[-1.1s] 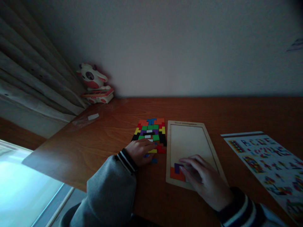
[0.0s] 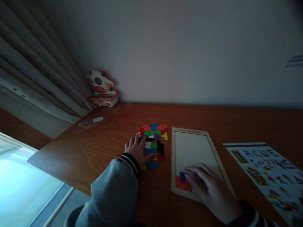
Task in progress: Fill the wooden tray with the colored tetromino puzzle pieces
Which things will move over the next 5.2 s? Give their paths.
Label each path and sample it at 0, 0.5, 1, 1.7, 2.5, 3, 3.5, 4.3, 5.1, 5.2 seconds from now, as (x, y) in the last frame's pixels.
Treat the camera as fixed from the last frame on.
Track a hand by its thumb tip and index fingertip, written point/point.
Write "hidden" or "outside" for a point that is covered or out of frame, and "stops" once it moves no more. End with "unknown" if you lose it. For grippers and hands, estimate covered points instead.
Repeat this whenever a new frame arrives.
orange U-shaped piece: (160, 128) (160, 128) (160, 128) (161, 128) hidden hidden (148, 123) (147, 128) stops
orange notched piece: (147, 129) (147, 129) (147, 129) (146, 130) (146, 130) (145, 128) (144, 125) (139, 121) (137, 120) (136, 120)
left hand: (156, 155)/(145, 137) (154, 151)/(147, 139) (145, 131)/(146, 125) (147, 132)/(146, 126) (146, 131)/(147, 129) (143, 128)/(142, 125) (139, 122)/(143, 123) (139, 122)/(138, 121) (136, 120)/(135, 120) (136, 120)/(135, 120)
right hand: (188, 176)/(184, 172) (185, 181)/(182, 174) (175, 155)/(173, 150) (159, 128)/(162, 126) unknown

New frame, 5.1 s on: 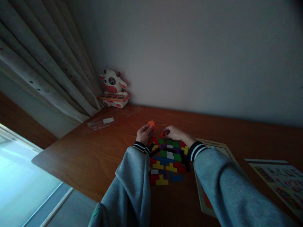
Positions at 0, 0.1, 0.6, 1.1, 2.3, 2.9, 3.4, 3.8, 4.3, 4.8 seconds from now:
orange U-shaped piece: (163, 134) (163, 134) (230, 162) (286, 194) outside stops
orange notched piece: (152, 125) (152, 125) (162, 123) (204, 160) (219, 181) (226, 184) (237, 177) (236, 178) (251, 175) (247, 177)
orange notched piece: (152, 125) (152, 125) (162, 123) (204, 160) (219, 181) (226, 184) (237, 177) (236, 178) (251, 175) (247, 177)
orange notched piece: (152, 125) (152, 125) (162, 123) (204, 160) (219, 181) (226, 184) (237, 177) (236, 178) (251, 175) (247, 177)
left hand: (153, 125)/(151, 125) (153, 125)/(151, 125) (164, 126)/(160, 124) (211, 167)/(198, 156) (221, 186)/(215, 177) (230, 194)/(218, 171) (180, 158)/(183, 152) (180, 157)/(182, 152) (182, 157)/(185, 153) (183, 158)/(185, 155)
right hand: (160, 134)/(160, 131) (161, 134)/(161, 132) (215, 160)/(211, 158) (249, 184)/(238, 171) (263, 200)/(252, 190) (231, 187)/(222, 184) (245, 182)/(236, 177) (243, 182)/(233, 178) (258, 177)/(249, 174) (253, 178)/(243, 173)

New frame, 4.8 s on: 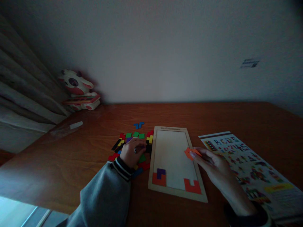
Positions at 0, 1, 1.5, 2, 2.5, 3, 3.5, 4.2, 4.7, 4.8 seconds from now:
orange notched piece: (192, 153) (170, 164) (168, 158) (161, 149) (164, 150) (166, 152) (166, 152) (169, 156) (172, 163) (175, 167)
orange notched piece: (192, 153) (170, 162) (167, 158) (160, 149) (162, 150) (164, 152) (164, 152) (165, 154) stops
orange notched piece: (192, 153) (170, 162) (167, 158) (159, 149) (162, 150) (163, 152) (163, 152) (164, 154) stops
purple L-shaped piece: hidden (169, 162) (172, 158) (188, 157) (188, 170) (188, 171) (190, 176) hidden hidden hidden
left hand: (144, 148)/(146, 145) (165, 161)/(162, 158) (170, 165)/(167, 155) (158, 152)/(155, 147) (161, 153)/(157, 149) (162, 155)/(159, 151) (162, 156)/(159, 151) (166, 159)/(163, 153) (166, 161)/(163, 157) (164, 158)/(162, 155)
right hand: (193, 153)/(192, 150) (174, 164)/(170, 167) (176, 162)/(171, 162) (192, 160)/(189, 157) (190, 169)/(186, 169) (190, 172)/(187, 171) (186, 177)/(190, 174) (180, 162)/(178, 158) (179, 162)/(178, 162) (180, 164)/(177, 159)

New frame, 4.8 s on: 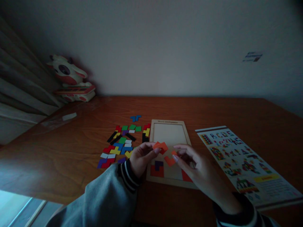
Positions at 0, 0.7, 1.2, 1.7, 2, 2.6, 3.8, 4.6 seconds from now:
orange notched piece: (170, 159) (177, 151) (189, 151) (194, 153) (193, 155) (190, 158) (173, 159) (172, 169)
orange notched piece: (161, 148) (159, 144) (160, 145) (161, 145) (161, 146) (161, 146) (165, 151) (166, 151)
left hand: (160, 150)/(158, 147) (156, 146)/(155, 144) (156, 147)/(155, 145) (156, 147)/(155, 145) (156, 147)/(155, 146) (157, 147)/(156, 146) (163, 151)/(161, 152) (162, 151)/(160, 153)
right hand: (176, 156)/(173, 151) (183, 153)/(180, 149) (194, 148)/(192, 144) (196, 146)/(193, 143) (191, 151)/(192, 146) (189, 152)/(185, 150) (175, 154)/(170, 149) (176, 165)/(171, 162)

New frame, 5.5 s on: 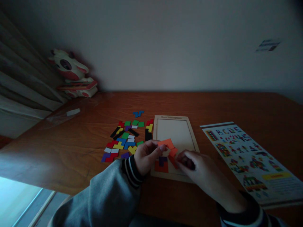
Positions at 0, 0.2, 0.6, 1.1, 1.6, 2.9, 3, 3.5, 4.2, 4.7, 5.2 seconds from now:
orange notched piece: (169, 146) (170, 146) (171, 148) (178, 150) (186, 150) (185, 170) stops
orange notched piece: (166, 144) (166, 144) (167, 144) (169, 148) (169, 147) (172, 151) (172, 153) (184, 144) (193, 141) (193, 141) (194, 145)
left hand: (167, 146)/(164, 149) (166, 147)/(164, 149) (167, 147)/(164, 149) (168, 150)/(169, 153) (168, 149)/(167, 152) (173, 156)/(171, 158) (174, 159)/(172, 159) (138, 132)/(140, 127) (137, 132)/(139, 129) (140, 134)/(143, 130) (158, 146)/(160, 147)
right hand: (178, 163)/(178, 165) (176, 165)/(178, 167) (181, 155)/(177, 154) (182, 153)/(178, 150) (186, 156)/(182, 146) (181, 158)/(178, 151) (177, 157)/(174, 155) (190, 148)/(188, 145) (200, 145)/(198, 142) (200, 145)/(198, 142) (201, 148)/(198, 145)

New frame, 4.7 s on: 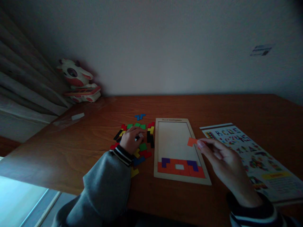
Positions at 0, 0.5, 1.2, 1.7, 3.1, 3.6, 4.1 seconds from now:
orange notched piece: (193, 142) (194, 146) (194, 149) (191, 150) (153, 138) (128, 135) hidden
black bar piece: (138, 135) (138, 135) (138, 135) (138, 135) (138, 135) (138, 135) (134, 141)
left hand: (142, 136)/(145, 132) (160, 147)/(162, 148) (183, 178)/(178, 168) (183, 179)/(181, 169) (153, 145)/(153, 137) (132, 136)/(129, 132) (143, 142)/(144, 139)
right hand: (199, 145)/(197, 143) (200, 148)/(198, 146) (200, 152)/(198, 149) (195, 152)/(193, 151) (172, 142)/(170, 140) (160, 149)/(155, 146) (153, 149)/(150, 147)

